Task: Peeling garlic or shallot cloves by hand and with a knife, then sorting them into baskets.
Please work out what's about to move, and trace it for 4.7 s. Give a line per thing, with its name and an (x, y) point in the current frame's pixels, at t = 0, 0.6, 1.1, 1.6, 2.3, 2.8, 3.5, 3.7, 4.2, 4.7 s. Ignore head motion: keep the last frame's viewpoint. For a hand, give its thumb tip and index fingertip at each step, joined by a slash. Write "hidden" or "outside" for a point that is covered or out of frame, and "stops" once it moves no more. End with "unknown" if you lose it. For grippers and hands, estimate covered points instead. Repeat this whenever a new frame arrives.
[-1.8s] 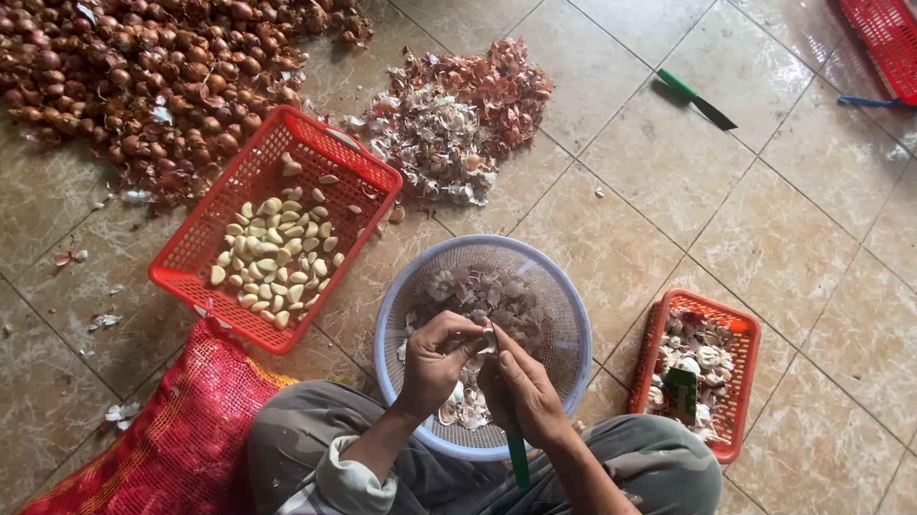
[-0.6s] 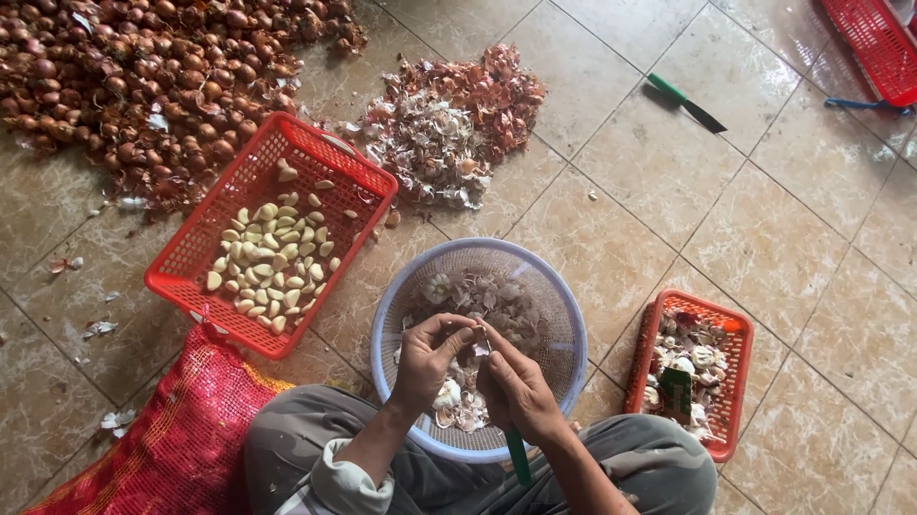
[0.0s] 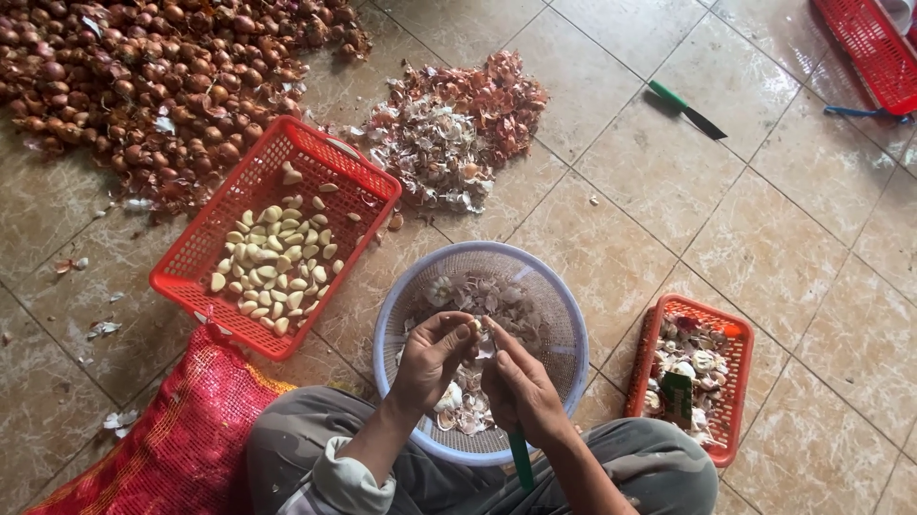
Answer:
right hand: (500, 354)/(485, 318) (499, 355)/(482, 320) (508, 348)/(496, 313) (490, 362)/(475, 321) (501, 348)/(491, 313) (487, 364)/(480, 316) (506, 350)/(497, 310) (507, 348)/(502, 312) (484, 365)/(475, 318) (490, 358)/(475, 319)

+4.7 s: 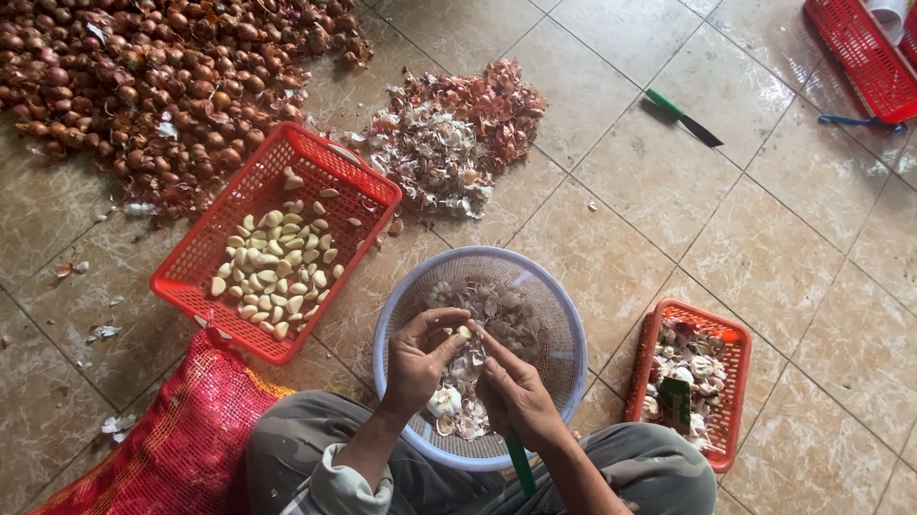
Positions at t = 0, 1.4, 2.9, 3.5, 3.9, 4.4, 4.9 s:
garlic clove: (464, 330) (474, 328) (469, 331) (472, 337) (472, 339) (465, 333) (485, 332)
left hand: (463, 343)/(464, 313) (478, 348)/(475, 315) (473, 350)/(470, 322) (480, 356)/(466, 339) (482, 360)/(468, 344) (461, 334)/(454, 321) (487, 346)/(485, 336)
right hand: (489, 362)/(473, 323) (500, 358)/(477, 323) (507, 349)/(480, 337) (506, 363)/(477, 329) (494, 364)/(473, 328) (516, 350)/(494, 319) (506, 358)/(489, 327)

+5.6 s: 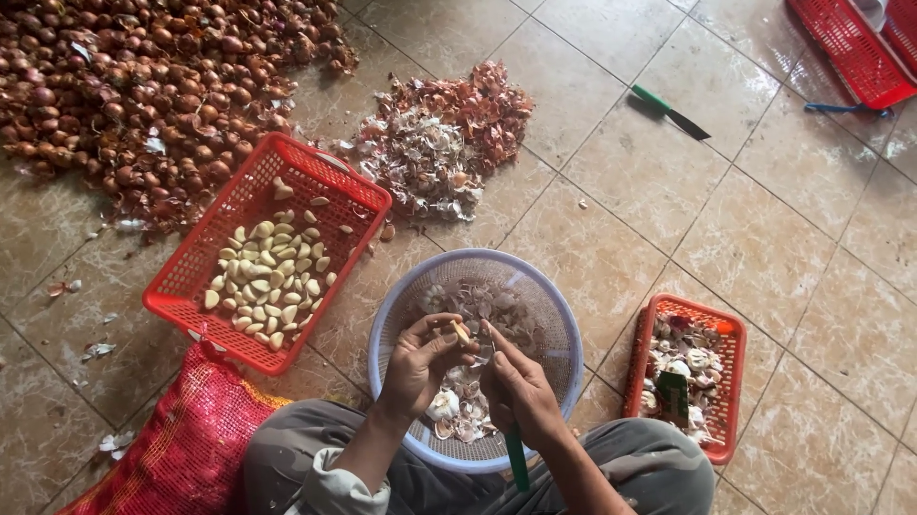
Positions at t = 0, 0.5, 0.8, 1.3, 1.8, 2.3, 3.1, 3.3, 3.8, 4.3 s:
left hand: (450, 337)/(457, 318) (466, 349)/(470, 339) (465, 352)/(472, 343) (464, 352)/(465, 344) (450, 334)/(453, 318) (465, 349)/(468, 335) (473, 350)/(468, 330) (462, 344)/(465, 334) (436, 332)/(447, 317) (464, 349)/(467, 334)
right hand: (499, 357)/(484, 322) (489, 365)/(470, 328) (485, 367)/(467, 329) (491, 360)/(467, 336) (518, 346)/(495, 328) (481, 375)/(470, 330) (493, 363)/(473, 333) (495, 360)/(475, 330) (517, 351)/(510, 312) (487, 369)/(473, 329)

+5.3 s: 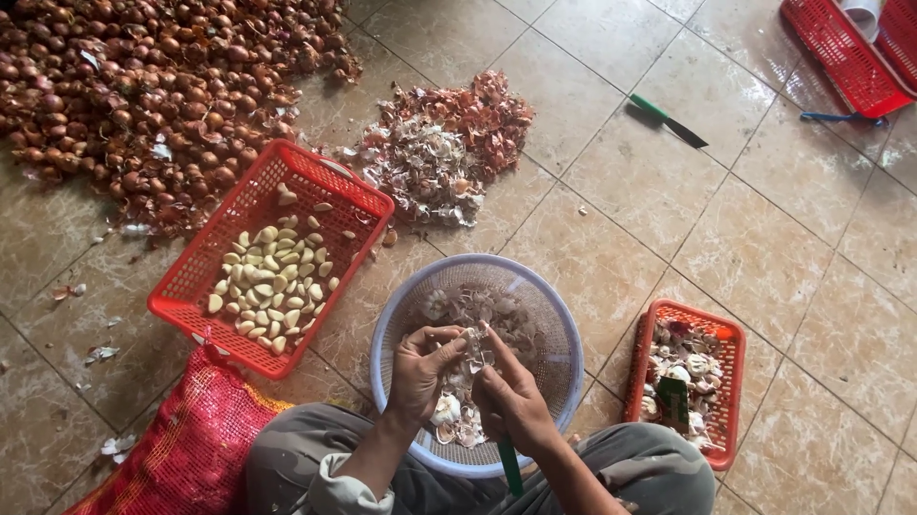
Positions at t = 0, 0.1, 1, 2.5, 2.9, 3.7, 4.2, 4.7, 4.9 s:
left hand: (459, 346)/(455, 333) (465, 352)/(457, 350) (458, 348)/(450, 339) (471, 353)/(466, 323) (472, 355)/(475, 344) (470, 349)/(470, 336) (449, 333)/(448, 322) (461, 351)/(463, 329) (461, 352)/(461, 331)
right hand: (485, 371)/(482, 323) (483, 371)/(478, 327) (491, 361)/(482, 324) (498, 367)/(482, 330) (489, 370)/(477, 331) (501, 354)/(478, 329) (504, 359)/(487, 329) (478, 382)/(473, 328) (479, 383)/(469, 333)

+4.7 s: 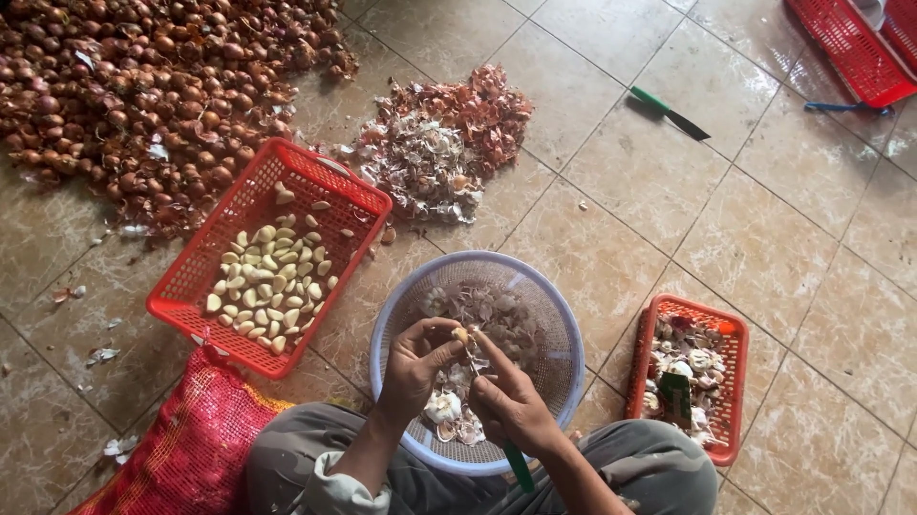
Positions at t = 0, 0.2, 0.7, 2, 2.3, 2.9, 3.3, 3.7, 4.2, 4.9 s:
right hand: (475, 381)/(471, 327) (477, 382)/(467, 331) (506, 354)/(504, 315) (482, 374)/(475, 327) (477, 382)/(468, 336) (476, 381)/(468, 335) (477, 380)/(466, 337) (488, 369)/(476, 333) stops

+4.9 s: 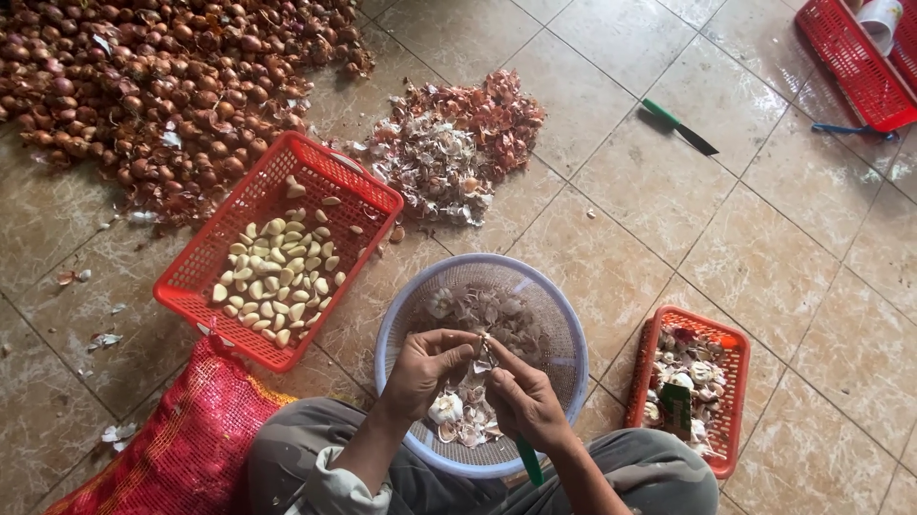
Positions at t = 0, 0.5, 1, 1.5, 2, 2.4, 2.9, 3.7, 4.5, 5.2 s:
green-handled knife: (524, 449) (520, 456) (517, 459) (511, 456) (507, 452) (506, 454) (509, 452) (510, 451) (517, 452) (527, 458)
garlic clove: (481, 340) (478, 338) (478, 339) (479, 336) (473, 333) (472, 334) (462, 333) (472, 337) stops
left hand: (469, 354)/(477, 341) (471, 351)/(477, 341) (472, 351)/(479, 341) (468, 339)/(477, 331) (462, 338)/(468, 328) (465, 341)/(471, 332) (452, 332)/(461, 317) (460, 337)/(473, 327) (461, 339)/(473, 326) (469, 348)/(477, 334)
right hand: (497, 376)/(484, 338) (501, 374)/(481, 336) (506, 362)/(478, 335) (503, 359)/(479, 332) (483, 375)/(481, 328) (487, 370)/(473, 333) (507, 357)/(491, 326) (483, 374)/(476, 328) stops

